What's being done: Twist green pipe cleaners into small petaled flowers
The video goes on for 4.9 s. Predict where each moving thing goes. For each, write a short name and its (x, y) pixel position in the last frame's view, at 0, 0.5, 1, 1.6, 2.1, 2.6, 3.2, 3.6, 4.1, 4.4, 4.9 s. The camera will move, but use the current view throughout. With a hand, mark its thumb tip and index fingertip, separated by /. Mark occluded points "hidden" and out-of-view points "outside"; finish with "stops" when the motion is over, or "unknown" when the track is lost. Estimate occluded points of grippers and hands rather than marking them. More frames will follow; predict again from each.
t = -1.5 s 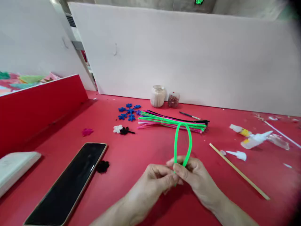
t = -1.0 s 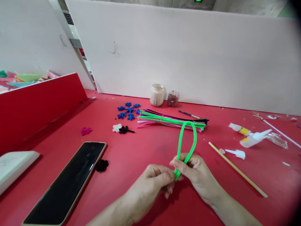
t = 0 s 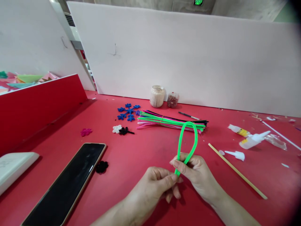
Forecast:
green pipe cleaner: (186, 149) (188, 153) (191, 154) (188, 151) (185, 149) (181, 147) (179, 146) (185, 151) (187, 154) stops
left hand: (178, 174)/(180, 193) (182, 179)/(185, 194) (181, 179)/(184, 193) (178, 175)/(182, 193) (179, 175)/(179, 195) (181, 176)/(177, 196) (174, 178)/(178, 192) (178, 181)/(183, 192) (181, 185)/(185, 197) (181, 184)/(185, 198) (183, 186)/(187, 200)
right hand: (173, 163)/(174, 170) (190, 147)/(186, 144) (202, 130)/(202, 132) (197, 128)/(197, 129) (194, 120)/(194, 120) (187, 115)/(190, 120) (193, 116)/(180, 119) (193, 125)/(180, 122) (197, 122)/(187, 121) (196, 123)/(188, 121) (196, 123)/(191, 123)

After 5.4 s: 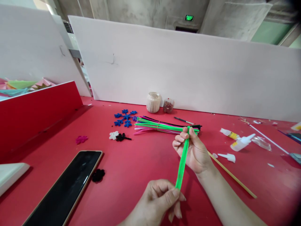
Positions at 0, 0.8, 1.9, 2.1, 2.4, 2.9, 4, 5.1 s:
green pipe cleaner: (183, 159) (182, 160) (178, 162) (182, 175) (171, 193) (163, 182) (164, 182) (161, 194)
left hand: (178, 188)/(183, 201) (183, 191)/(184, 207) (181, 190)/(179, 210) (179, 200)/(179, 211) (168, 157)/(175, 159) (172, 160)/(175, 175) (173, 173)/(173, 188) (174, 183)/(180, 195)
right hand: (191, 127)/(186, 129) (188, 128)/(183, 130) (180, 124)/(176, 129) (181, 133)/(177, 137) (173, 148)/(167, 150) (172, 151)/(166, 152) (176, 172)/(166, 168) (187, 183)/(175, 182)

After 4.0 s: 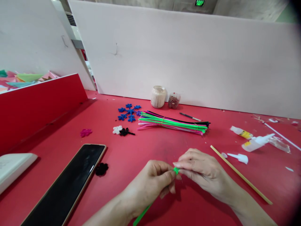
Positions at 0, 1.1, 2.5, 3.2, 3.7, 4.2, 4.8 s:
green pipe cleaner: (168, 181) (165, 195) (178, 179) (184, 188) (163, 179) (163, 178) (167, 172)
left hand: (179, 172)/(179, 188) (180, 183)/(186, 197) (173, 187)/(177, 198) (185, 191)/(186, 207) (170, 173)/(170, 188) (165, 157)/(168, 157) (168, 159)/(167, 172)
right hand: (183, 172)/(172, 166) (196, 185)/(181, 182) (184, 176)/(188, 186) (189, 187)/(190, 195) (174, 163)/(177, 173) (162, 171)/(163, 181) (170, 170)/(173, 181)

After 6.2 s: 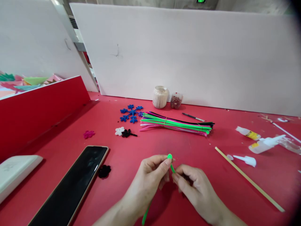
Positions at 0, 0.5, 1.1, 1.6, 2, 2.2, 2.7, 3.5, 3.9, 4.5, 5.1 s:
left hand: (171, 161)/(175, 169) (173, 162)/(174, 179) (174, 161)/(174, 171) (175, 161)/(172, 175) (176, 163)/(172, 175) (175, 165)/(173, 174) (178, 167)/(177, 177) (178, 171)/(176, 179) (177, 170)/(174, 178) (176, 170)/(176, 180) (179, 173)/(175, 183)
right hand: (174, 176)/(173, 188) (174, 175)/(172, 186) (176, 175)/(174, 183) (177, 171)/(176, 180) (177, 166)/(179, 177) (178, 165)/(179, 175) (177, 164)/(178, 171) (180, 163)/(181, 173) (178, 169)/(182, 176) (177, 171)/(179, 179) (178, 171)/(182, 180)

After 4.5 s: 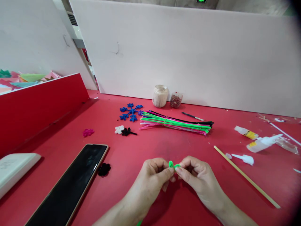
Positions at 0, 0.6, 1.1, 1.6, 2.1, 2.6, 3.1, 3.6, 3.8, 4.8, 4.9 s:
left hand: (176, 168)/(176, 177) (179, 170)/(175, 181) (179, 171)/(178, 185) (180, 168)/(175, 179) (179, 170)/(176, 180) (178, 171)/(179, 182) (179, 170)/(177, 182) (180, 168)/(174, 181) stops
right hand: (177, 169)/(179, 176) (178, 169)/(181, 177) (180, 168)/(184, 179) (186, 159)/(181, 160) (183, 175)/(178, 175) (182, 170)/(181, 168) (182, 170)/(180, 168) (182, 174)/(179, 169) (183, 172)/(179, 169) (187, 172)/(178, 168) (187, 172)/(180, 167)

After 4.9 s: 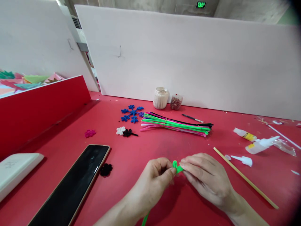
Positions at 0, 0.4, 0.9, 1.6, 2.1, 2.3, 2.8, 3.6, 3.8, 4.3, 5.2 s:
green pipe cleaner: (176, 168) (178, 173) (180, 176) (196, 196) (178, 169) (179, 172) (183, 176) (177, 165) (176, 165) (173, 185) (176, 190)
left hand: (181, 167)/(175, 180) (182, 173)/(176, 185) (183, 176)/(177, 187) (188, 198)/(186, 212) (179, 168)/(176, 181) (183, 172)/(178, 185) (183, 180)/(182, 191) (181, 166)/(181, 178) (185, 169)/(182, 175) (180, 174)/(185, 184) (185, 178)/(191, 189)
right hand: (188, 172)/(180, 168) (188, 179)/(180, 176) (191, 183)/(185, 187) (198, 199)/(201, 203) (188, 175)/(180, 165) (190, 178)/(184, 177) (188, 179)/(194, 189) (181, 165)/(180, 170) (180, 165)/(179, 169) (181, 170)/(182, 173) (180, 166)/(176, 168)

